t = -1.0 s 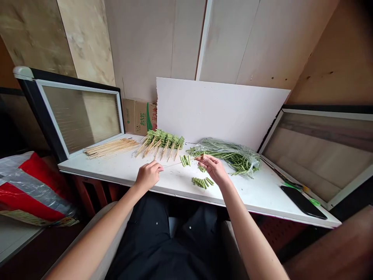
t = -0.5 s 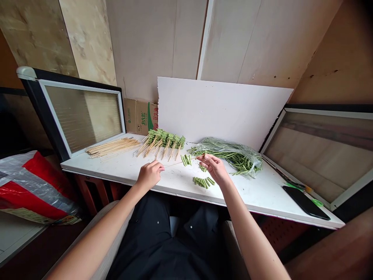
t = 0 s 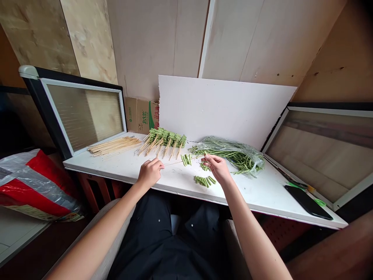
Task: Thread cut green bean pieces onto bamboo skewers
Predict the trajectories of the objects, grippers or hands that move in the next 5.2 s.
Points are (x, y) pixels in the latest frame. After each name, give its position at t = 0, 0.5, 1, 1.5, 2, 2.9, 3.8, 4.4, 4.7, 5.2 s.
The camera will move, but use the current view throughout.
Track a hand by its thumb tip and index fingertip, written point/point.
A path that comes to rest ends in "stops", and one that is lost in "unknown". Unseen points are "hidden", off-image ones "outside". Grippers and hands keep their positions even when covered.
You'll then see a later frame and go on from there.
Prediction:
cut green bean piece: (205, 156) (202, 156) (203, 155) (191, 159) stops
cut green bean piece: hidden hidden hidden hidden hidden (212, 180) (207, 155) (206, 154) stops
right hand: (206, 156)/(205, 157) (202, 158)/(201, 157) (201, 155)/(200, 157) (192, 158)/(191, 162) (193, 157)/(193, 159) (211, 181)/(211, 180) (208, 156)/(204, 156) (206, 156)/(204, 157) stops

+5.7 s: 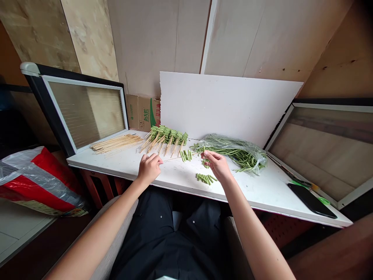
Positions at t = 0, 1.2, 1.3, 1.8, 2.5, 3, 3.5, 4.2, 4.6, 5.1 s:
cut green bean piece: (204, 152) (202, 153) (201, 154) (206, 151) (198, 153) (195, 155) (193, 158) hidden hidden hidden
cut green bean piece: hidden hidden hidden hidden hidden hidden hidden (213, 178) (211, 168) (207, 152)
right hand: (205, 153)/(203, 153) (202, 153)/(202, 154) (202, 153)/(202, 154) (206, 150)/(205, 150) (199, 153)/(199, 155) (196, 156)/(197, 157) (194, 158)/(194, 159) (212, 181)/(216, 178) (208, 170)/(210, 171) (209, 154)/(204, 155)

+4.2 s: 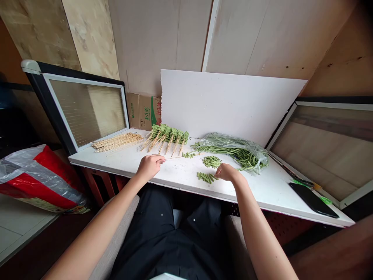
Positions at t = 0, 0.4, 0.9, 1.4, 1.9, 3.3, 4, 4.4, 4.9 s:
cut green bean piece: (214, 177) (212, 166) (208, 151) (206, 150) (207, 149) (204, 151) (200, 154) (199, 154) (196, 154)
left hand: (160, 160)/(165, 161) (160, 160)/(166, 162) (158, 158)/(165, 159) (159, 157)/(165, 159) (160, 158)/(165, 159) (156, 159)/(163, 160) (152, 159)/(160, 160) (151, 161)/(160, 160) (156, 161)/(163, 162)
right hand: (213, 179)/(217, 177) (209, 169)/(211, 169) (211, 152)/(205, 153) (207, 152)/(203, 152) (208, 151)/(204, 151) (205, 152)/(202, 153) (200, 153)/(200, 156) (200, 154)/(199, 156) (196, 155)/(197, 157)

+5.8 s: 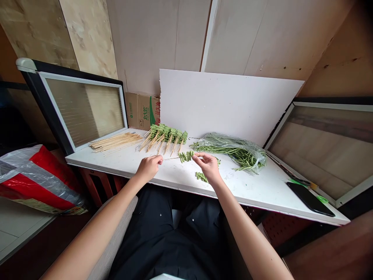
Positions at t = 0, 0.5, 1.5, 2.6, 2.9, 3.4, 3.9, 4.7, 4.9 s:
right hand: (193, 157)/(193, 157) (193, 159)/(194, 157) (196, 158)/(195, 155) (214, 157)/(210, 155) (214, 151)/(208, 149) (209, 151)/(204, 149) (209, 151)/(204, 150) stops

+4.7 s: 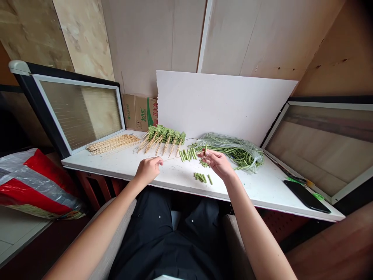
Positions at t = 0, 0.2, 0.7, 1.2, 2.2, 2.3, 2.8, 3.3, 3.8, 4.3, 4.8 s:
cut green bean piece: (205, 150) (205, 151) (204, 149) (204, 147) (203, 147) (203, 147) (201, 150) (197, 150) (196, 151) (197, 156) (195, 158)
right hand: (207, 152)/(202, 152) (206, 152)/(203, 152) (206, 150)/(202, 150) (204, 149)/(203, 151) (204, 147)/(203, 150) (204, 147)/(203, 150) (201, 150)/(199, 153) (199, 150)/(197, 151) (203, 153)/(199, 158) (197, 159)/(197, 162) (198, 160)/(198, 162)

